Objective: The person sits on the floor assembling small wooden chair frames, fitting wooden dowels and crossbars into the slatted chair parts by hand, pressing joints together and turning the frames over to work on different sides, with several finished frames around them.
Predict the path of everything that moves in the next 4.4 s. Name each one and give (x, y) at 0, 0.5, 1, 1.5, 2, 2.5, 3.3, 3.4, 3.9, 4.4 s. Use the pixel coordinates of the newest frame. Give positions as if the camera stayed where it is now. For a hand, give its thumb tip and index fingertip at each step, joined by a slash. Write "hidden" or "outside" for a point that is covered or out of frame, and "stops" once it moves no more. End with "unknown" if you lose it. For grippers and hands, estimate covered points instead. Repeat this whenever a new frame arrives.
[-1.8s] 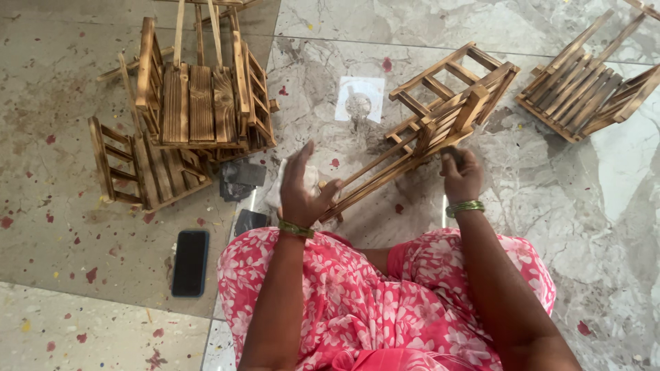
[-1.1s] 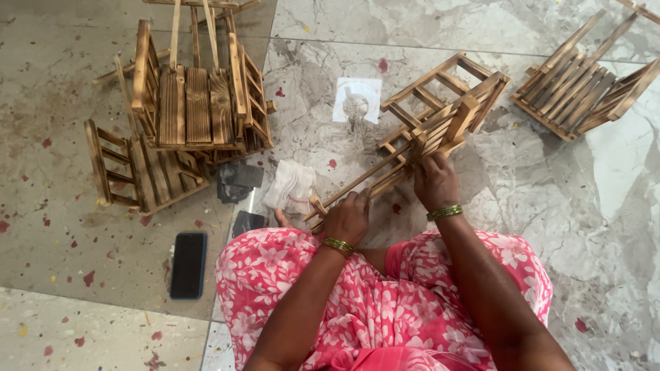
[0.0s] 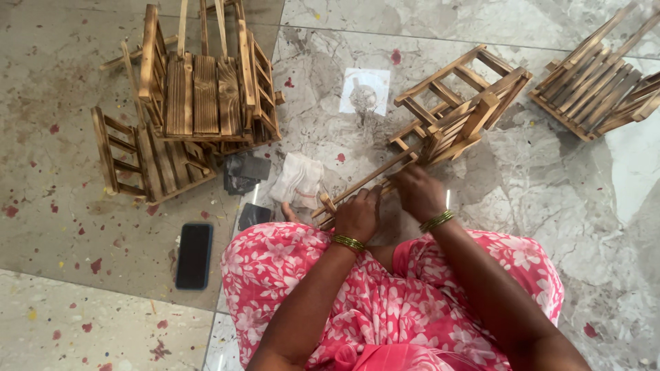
small dark piece of sandpaper: hidden hidden hidden (470, 149) (445, 157) (459, 146) (464, 148) (460, 151) (439, 163) (448, 160)
right hand: (401, 177)/(398, 174) (405, 178)/(398, 177) (408, 177)/(401, 174) (465, 148)/(469, 148) (436, 157)/(440, 154) (448, 153)/(451, 157) (455, 152)/(460, 150) (444, 158)/(445, 154) (435, 163)/(443, 158) (439, 161)/(446, 159)

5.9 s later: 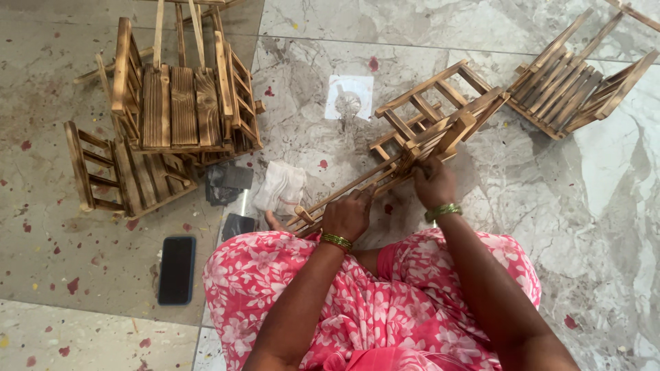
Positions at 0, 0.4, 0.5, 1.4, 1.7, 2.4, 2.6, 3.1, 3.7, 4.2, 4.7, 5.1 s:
small dark piece of sandpaper: (424, 166) (429, 164) (432, 164) (450, 154) (464, 147) (416, 174) (419, 172) (404, 181) hidden hidden hidden hidden
right hand: (420, 163)/(428, 160) (425, 161)/(432, 160) (425, 162)/(431, 160) (439, 148)/(445, 151) (456, 143)/(460, 145) (409, 176)/(413, 173) (410, 172)/(414, 166) (401, 180)/(405, 174) (412, 177)/(407, 178) (402, 182)/(395, 182) (406, 179)/(401, 181) (401, 181)/(402, 180)

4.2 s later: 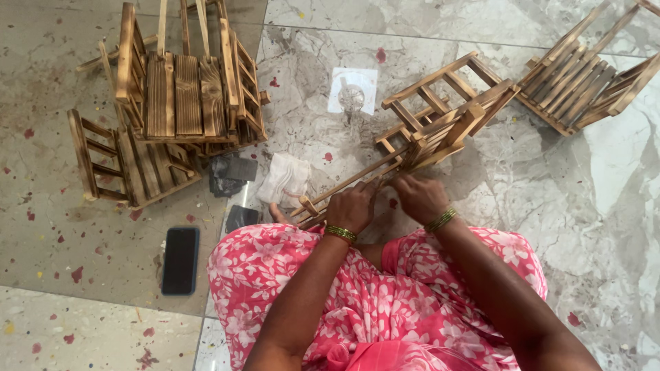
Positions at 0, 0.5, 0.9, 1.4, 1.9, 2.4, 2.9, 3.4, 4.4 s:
left hand: (372, 193)/(379, 179) (373, 192)/(376, 178) (373, 192)/(373, 180) (374, 191)/(375, 178) (373, 190)/(374, 177) (371, 190)/(374, 176) (372, 190)/(373, 176) (371, 189)/(372, 175) (376, 196)/(370, 193)
right hand: (406, 176)/(399, 177) (410, 174)/(405, 176) (405, 175)/(406, 175) (413, 169)/(415, 166) (398, 178)/(403, 175) (393, 184)/(395, 180) (407, 175)/(414, 167) (420, 163)/(426, 157) (392, 189)/(386, 185)

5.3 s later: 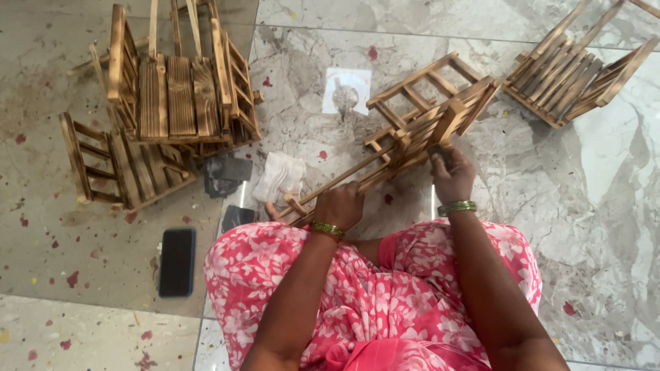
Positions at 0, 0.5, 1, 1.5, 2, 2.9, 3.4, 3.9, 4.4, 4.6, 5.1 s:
small dark piece of sandpaper: (438, 154) (425, 154) (412, 162) (417, 163) (417, 164) (434, 152) (408, 173) (425, 164) (428, 161) (421, 166) (429, 160)
left hand: (364, 193)/(356, 188) (377, 186)/(380, 171) (378, 186)/(381, 169) (377, 185)/(380, 170) (377, 186)/(381, 172) (378, 188)/(383, 173) (367, 191)/(367, 174) (374, 196)/(373, 178) stops
right hand: (432, 154)/(431, 151) (415, 157)/(418, 153) (409, 163)/(414, 154) (408, 166)/(413, 162) (413, 163)/(415, 159) (420, 160)/(422, 153) (405, 168)/(409, 158) (410, 171)/(415, 165) (412, 167)/(418, 159) stops

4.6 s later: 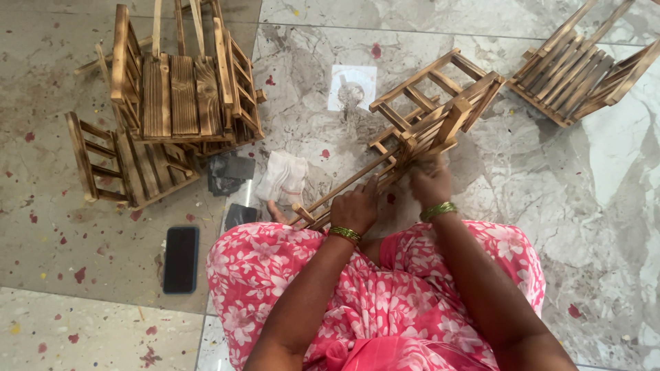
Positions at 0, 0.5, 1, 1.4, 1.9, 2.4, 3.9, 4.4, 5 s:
small wooden slatted cart frame with long poles: (423, 124) (422, 124) (423, 123) (423, 123) (423, 123) (424, 123) (437, 137) (443, 133) (454, 131)
small dark piece of sandpaper: (425, 165) (433, 159) (423, 166) (431, 162) (423, 164) (419, 165) (436, 135) hidden hidden
left hand: (376, 194)/(375, 176) (376, 193)/(374, 176) (376, 193)/(374, 177) (375, 193)/(374, 177) (375, 193)/(375, 176) (376, 193)/(376, 176) (365, 185)/(364, 168) (312, 181)/(281, 162) (325, 174)/(304, 153)
right hand: (414, 166)/(419, 158) (416, 164)/(423, 158) (412, 166)/(416, 158) (414, 166)/(420, 158) (411, 166)/(416, 159) (407, 170)/(410, 164) (434, 139)/(438, 130) (419, 145)/(429, 144) (450, 122)/(453, 128)

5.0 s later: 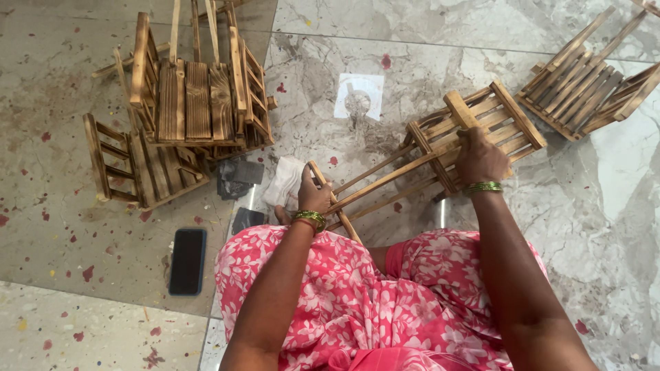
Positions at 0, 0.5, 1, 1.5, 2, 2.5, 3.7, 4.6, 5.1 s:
small wooden slatted cart frame with long poles: (461, 141) (466, 134) (468, 135) (468, 136) (469, 136) (471, 132) (476, 129) stops
small dark piece of sandpaper: hidden hidden hidden hidden (418, 162) (435, 162) hidden hidden (448, 163)
left hand: (331, 180)/(311, 159) (336, 179)/(315, 155) (342, 178)/(331, 170) (343, 178)/(332, 170) (341, 177)/(330, 163) (347, 175)/(328, 161) (360, 189)/(350, 186) stops
right hand: (458, 133)/(460, 138) (431, 151)/(439, 153) (377, 186)/(378, 187) (426, 157)/(432, 160) (423, 157)/(429, 165) (435, 168)/(438, 168) (381, 205)/(380, 202) (446, 169)/(448, 175) (450, 168)/(452, 168)

